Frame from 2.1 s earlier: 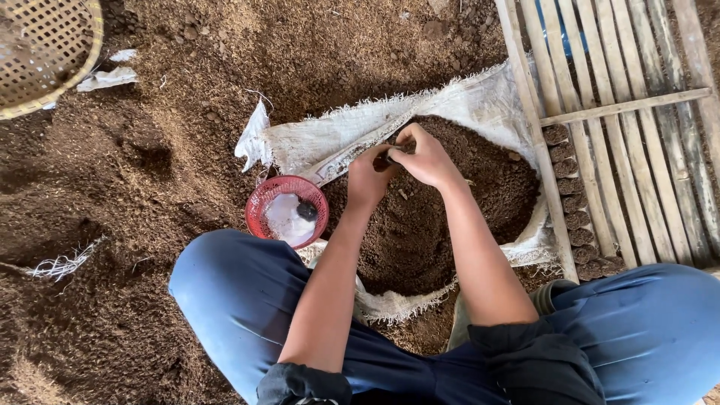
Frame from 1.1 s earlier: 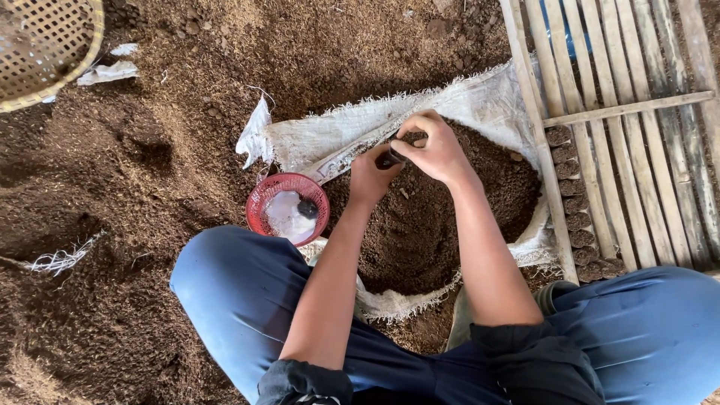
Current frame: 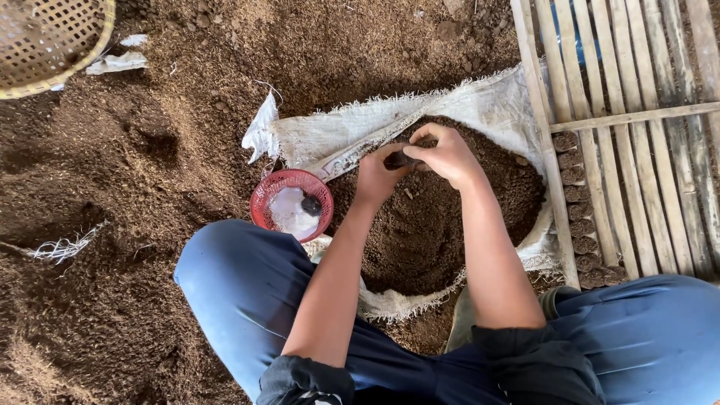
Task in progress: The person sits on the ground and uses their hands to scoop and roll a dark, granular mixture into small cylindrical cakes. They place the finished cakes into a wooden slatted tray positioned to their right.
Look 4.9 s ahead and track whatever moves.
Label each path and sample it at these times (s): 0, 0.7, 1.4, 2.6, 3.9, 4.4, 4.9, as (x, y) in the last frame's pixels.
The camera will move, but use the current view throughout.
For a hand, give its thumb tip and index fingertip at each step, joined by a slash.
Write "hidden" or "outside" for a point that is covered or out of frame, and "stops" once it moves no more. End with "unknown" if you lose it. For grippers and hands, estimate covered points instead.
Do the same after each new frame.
small cylindrical soil plug in a plastic sleeve: (401, 159) (399, 156) (400, 152) (404, 152) (402, 161) (409, 170) (415, 177)
left hand: (415, 165)/(409, 145) (412, 159)/(404, 141) (412, 161)/(403, 142) (417, 158)/(408, 138) (413, 166)/(406, 145) (419, 182)/(416, 160) (424, 191)/(420, 169)
right hand: (406, 147)/(411, 143) (406, 151)/(411, 144) (418, 163)/(412, 154) (433, 175)/(430, 173) (390, 219)/(395, 212) (465, 124)/(458, 138) (466, 106)/(454, 131)

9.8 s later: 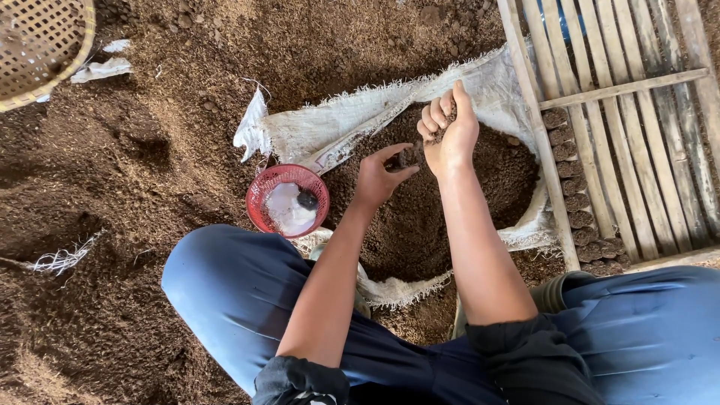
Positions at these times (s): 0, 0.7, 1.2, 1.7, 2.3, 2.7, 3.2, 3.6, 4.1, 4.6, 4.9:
small cylindrical soil plug in a plastic sleeve: (404, 159) (404, 158) (401, 154) (397, 150) (399, 149) (398, 150) (396, 149) stops
left hand: (417, 167)/(411, 143) (415, 166)/(410, 142) (411, 161)/(405, 138) (409, 156)/(401, 133) (409, 154)/(401, 132) (409, 155)/(401, 132) (407, 155)/(399, 133) (406, 154)/(399, 132) (404, 152)/(399, 132) (400, 150)/(391, 128) (406, 157)/(396, 131)
right hand: (462, 83)/(451, 113) (461, 82)/(451, 112) (453, 87)/(444, 114) (400, 138)/(397, 136) (398, 136)/(398, 136) (395, 138)/(401, 136) (393, 142)/(398, 135) (394, 138)/(397, 135) (391, 155)/(398, 136) (401, 141)/(406, 139) (406, 136)/(407, 137)

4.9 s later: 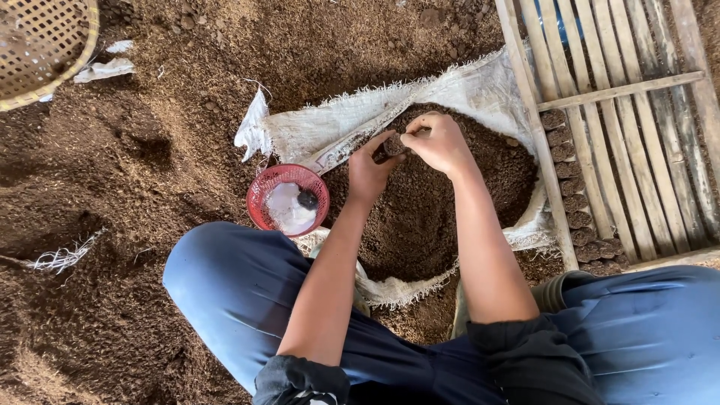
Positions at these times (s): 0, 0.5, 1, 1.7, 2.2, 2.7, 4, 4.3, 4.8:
left hand: (406, 157)/(395, 131) (403, 152)/(395, 131) (401, 145)/(390, 125) (404, 150)/(394, 131) (412, 161)/(406, 139) (415, 167)/(410, 146) (409, 156)/(398, 130) stops
right hand: (406, 136)/(407, 137) (395, 142)/(402, 138) (420, 156)/(415, 161) (413, 161)/(404, 182) (457, 77)/(434, 97) (451, 80)/(433, 105) (404, 121)/(404, 115) (388, 143)/(394, 131) (395, 134)/(391, 133)

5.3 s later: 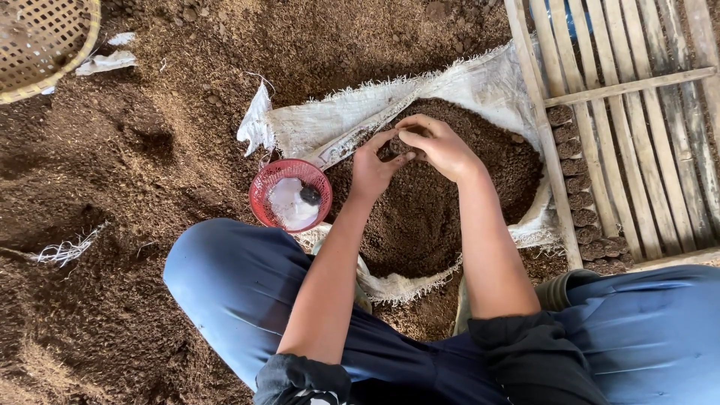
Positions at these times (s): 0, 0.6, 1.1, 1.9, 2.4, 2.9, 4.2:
small cylindrical soil plug in a plastic sleeve: (398, 145) (397, 142) (396, 140) (395, 140) (393, 138) (399, 134) (627, 225)
left hand: (411, 150)/(399, 127) (409, 149)/(395, 126) (404, 146)/(393, 127) (404, 147)/(395, 125) (405, 143)/(391, 124) (409, 141)/(393, 118) (526, 159)/(523, 136)
right hand: (399, 131)/(397, 130) (402, 126)/(398, 125) (395, 127)/(392, 123) (397, 138)/(398, 125) (403, 131)/(391, 124) (396, 149)/(402, 120) (613, 226)/(631, 220)

